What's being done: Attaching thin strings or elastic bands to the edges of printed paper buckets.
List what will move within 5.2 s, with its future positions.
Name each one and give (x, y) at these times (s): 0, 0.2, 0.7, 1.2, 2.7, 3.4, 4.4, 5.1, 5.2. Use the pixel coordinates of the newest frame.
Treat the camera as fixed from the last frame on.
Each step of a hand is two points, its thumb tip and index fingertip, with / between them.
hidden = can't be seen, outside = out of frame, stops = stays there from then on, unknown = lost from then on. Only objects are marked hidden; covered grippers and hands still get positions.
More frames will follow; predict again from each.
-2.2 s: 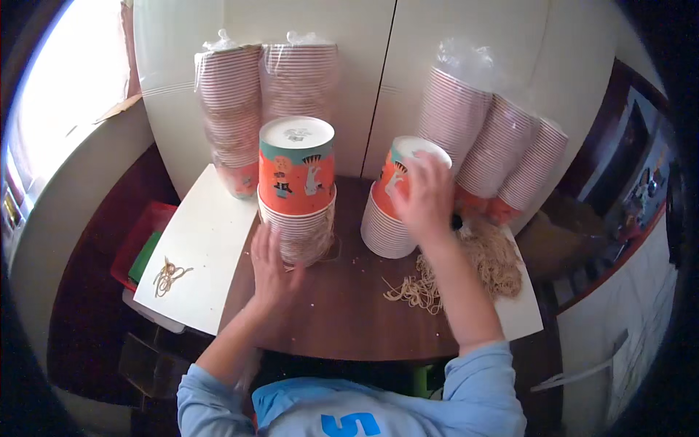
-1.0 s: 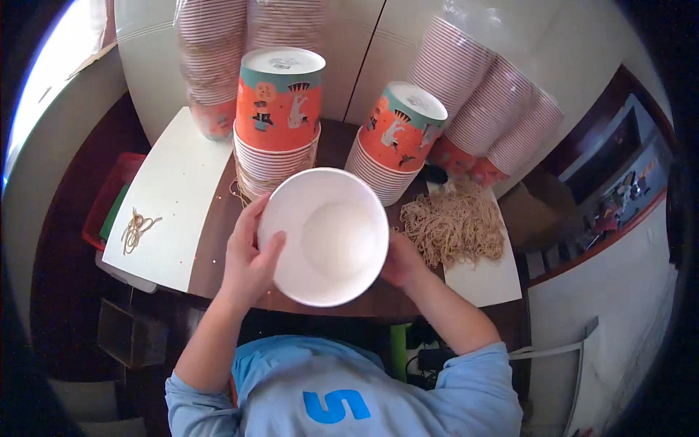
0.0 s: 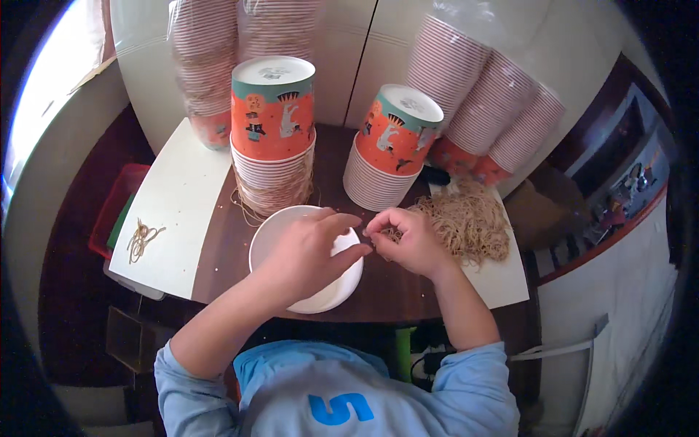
orange printed paper bucket: (305, 260) (305, 260) (305, 260) (305, 260) (305, 260) (323, 274) (326, 292) (347, 275) (348, 275)
thin twine string: (371, 237) (378, 243) (355, 252) (393, 282) (372, 299) (381, 269) (352, 250) (381, 230) (382, 229)
left hand: (362, 250)/(354, 228) (367, 235)/(362, 227) (299, 230)/(301, 227) (325, 313)/(328, 306) (304, 372)/(317, 364) (305, 229)/(315, 221) (296, 248)/(291, 245) (285, 261)/(292, 257) (285, 261)/(294, 255)
right hand: (374, 238)/(374, 230) (373, 240)/(374, 231) (437, 250)/(440, 233) (336, 315)/(332, 287) (335, 360)/(332, 354) (361, 272)/(365, 265) (342, 250)/(346, 247) (319, 258)/(321, 257) (318, 257)/(320, 257)

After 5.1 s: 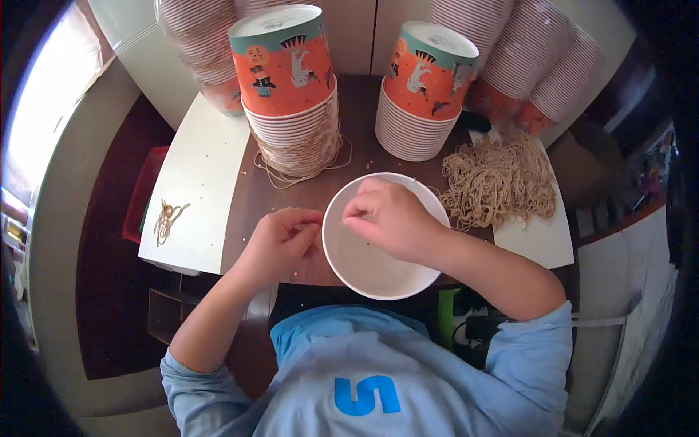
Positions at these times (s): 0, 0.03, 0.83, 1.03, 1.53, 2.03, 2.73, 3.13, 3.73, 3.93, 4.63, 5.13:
orange printed paper bucket: (384, 238) (385, 238) (381, 238) (382, 237) (383, 237) (360, 189) (352, 187) (353, 188) (333, 185) (311, 187) stops
thin twine string: (421, 186) (422, 184) (335, 213) (335, 212) (331, 214) (327, 200) (319, 244) (328, 245) (330, 245) (327, 248) (324, 250) (326, 254)
left hand: (314, 226)/(323, 220) (314, 226)/(324, 218) (314, 220)/(325, 209) (316, 221)/(327, 209) (318, 220)/(327, 212) (298, 218)/(305, 221) (316, 274)/(317, 274) (324, 275)/(320, 264) (329, 257)/(328, 256) (324, 258)/(326, 258) (319, 261)/(322, 258) (316, 261)/(314, 259)
right hand: (352, 221)/(354, 220) (350, 220)/(352, 219) (343, 210)/(347, 214) (344, 211)/(348, 215) (339, 213)/(344, 216) (349, 194)/(339, 178) (333, 275)/(334, 266) (335, 269)/(335, 261) (339, 253)/(338, 242) (332, 252)/(325, 241) (331, 254)/(321, 247) (333, 256)/(331, 252)

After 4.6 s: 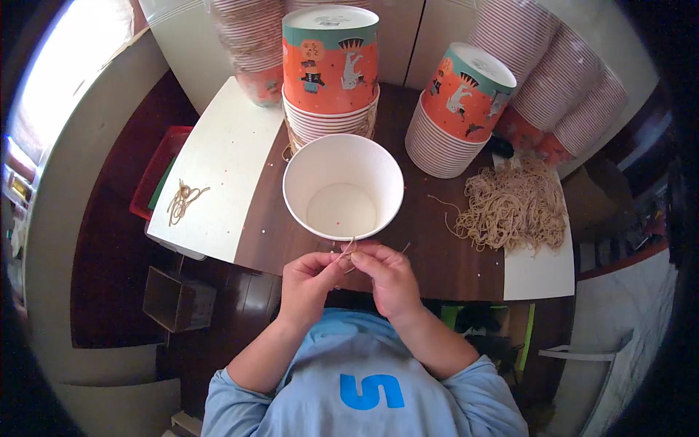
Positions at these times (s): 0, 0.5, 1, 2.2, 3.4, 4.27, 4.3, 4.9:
orange printed paper bucket: (343, 188) (343, 193) (344, 195) (343, 195) (338, 197) stops
thin twine string: (348, 251) (349, 256) (349, 258) (350, 261) (349, 262) (346, 259) (346, 259) (348, 268)
right hand: (355, 256)/(345, 249) (355, 259)/(354, 254) (356, 261)/(356, 255) (357, 267)/(355, 262) (355, 258)/(346, 256) (354, 264)/(354, 259) (354, 264)/(354, 259) (362, 255)/(367, 252)

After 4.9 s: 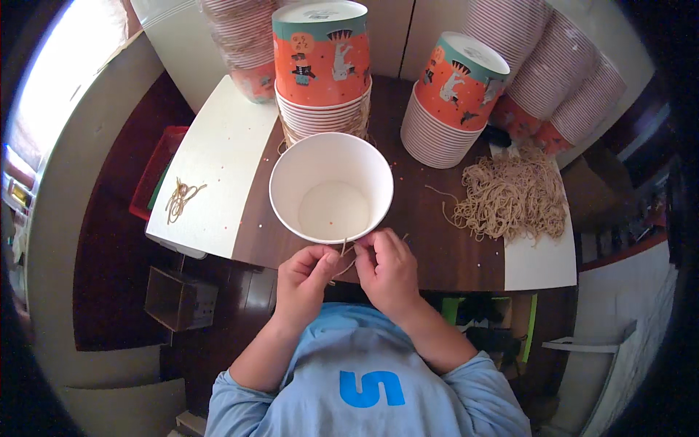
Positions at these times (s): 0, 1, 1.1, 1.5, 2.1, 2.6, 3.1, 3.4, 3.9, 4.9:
orange printed paper bucket: (331, 189) (306, 224) (305, 218) (317, 207) (406, 204) (404, 198) stops
thin twine string: (345, 260) (352, 287) (354, 299) (353, 294) (355, 257) (417, 233) (425, 235) (438, 225) (412, 267) (436, 234)
left hand: (331, 255)/(336, 254) (353, 309)/(358, 304) (349, 309)/(353, 306) (345, 340)/(354, 341) (256, 288)/(263, 294) (337, 224)/(364, 253) (358, 284)/(365, 278) (382, 298)/(389, 273) (354, 298)/(356, 301) (367, 281)/(373, 298)
right hand: (358, 246)/(364, 243) (352, 286)/(350, 272) (348, 293)/(343, 281) (352, 265)/(347, 255) (468, 235)/(454, 213) (369, 258)/(367, 237) (398, 251)/(395, 249) (384, 275)/(377, 275) (414, 276)/(410, 254) (378, 289)/(373, 277)

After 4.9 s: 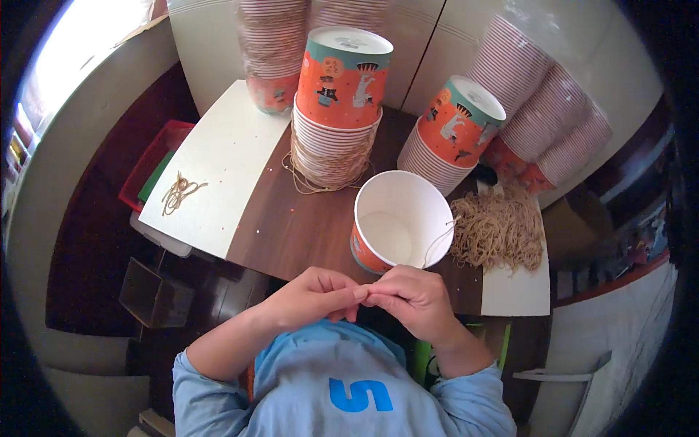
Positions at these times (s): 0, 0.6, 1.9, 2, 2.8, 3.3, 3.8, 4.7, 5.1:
orange printed paper bucket: (401, 222) (401, 222) (401, 222) (400, 220) (368, 261) (365, 280) (368, 278) (389, 259) (390, 258)
thin twine string: (427, 253) (423, 262) (412, 279) (425, 258) (390, 284) (379, 300) (386, 296) (411, 270) (409, 272)
left hand: (362, 291)/(365, 307) (354, 302)/(361, 306) (357, 254)/(355, 226) (359, 230)/(348, 196) (327, 232)/(340, 214) (339, 230)/(342, 229) (348, 232)/(337, 226) (349, 231)/(332, 235) (362, 245)/(331, 240)
right hand: (371, 299)/(368, 287) (368, 309)/(362, 289) (410, 248)/(411, 246) (421, 201)/(423, 198) (419, 240)/(422, 243) (414, 255)/(417, 254) (414, 250)/(417, 251) (404, 221)/(406, 219) (402, 218)/(405, 215)

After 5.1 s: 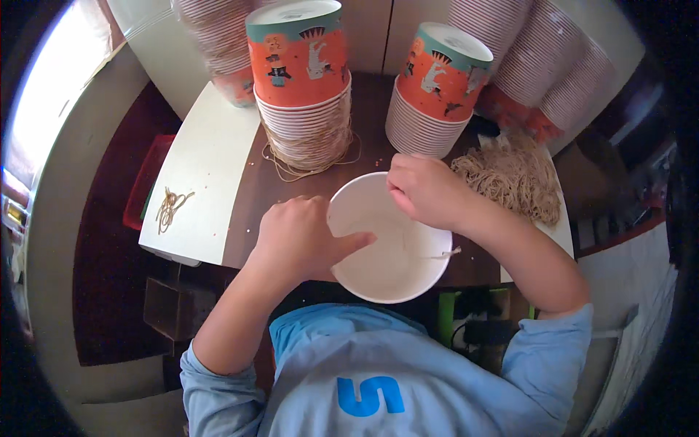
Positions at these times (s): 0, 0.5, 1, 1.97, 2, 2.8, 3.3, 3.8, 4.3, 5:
orange printed paper bucket: (388, 237) (387, 232) (387, 232) (385, 199) (383, 199) (387, 212) (390, 213) (383, 205) (331, 200) (310, 200)
thin twine string: (412, 249) (344, 218) (335, 217) (366, 255) (362, 256) (352, 248) (348, 254) (358, 264) (334, 260) (326, 260)
left hand: (352, 228)/(318, 228) (316, 220)/(319, 216) (315, 223)/(320, 214) (343, 265)/(346, 266) (339, 266)/(341, 266) (348, 259)/(353, 259) (349, 274)/(348, 265) (347, 276)/(344, 269) (335, 273)/(331, 268) (333, 275)/(328, 267)
right hand: (395, 190)/(398, 186) (350, 219)/(353, 217) (344, 217)/(345, 216) (388, 269)/(378, 227) (392, 269)/(383, 227) (374, 225)/(375, 214) (375, 269)/(379, 261) (376, 279)/(377, 272) (352, 266)/(344, 260) (345, 260)/(332, 257)

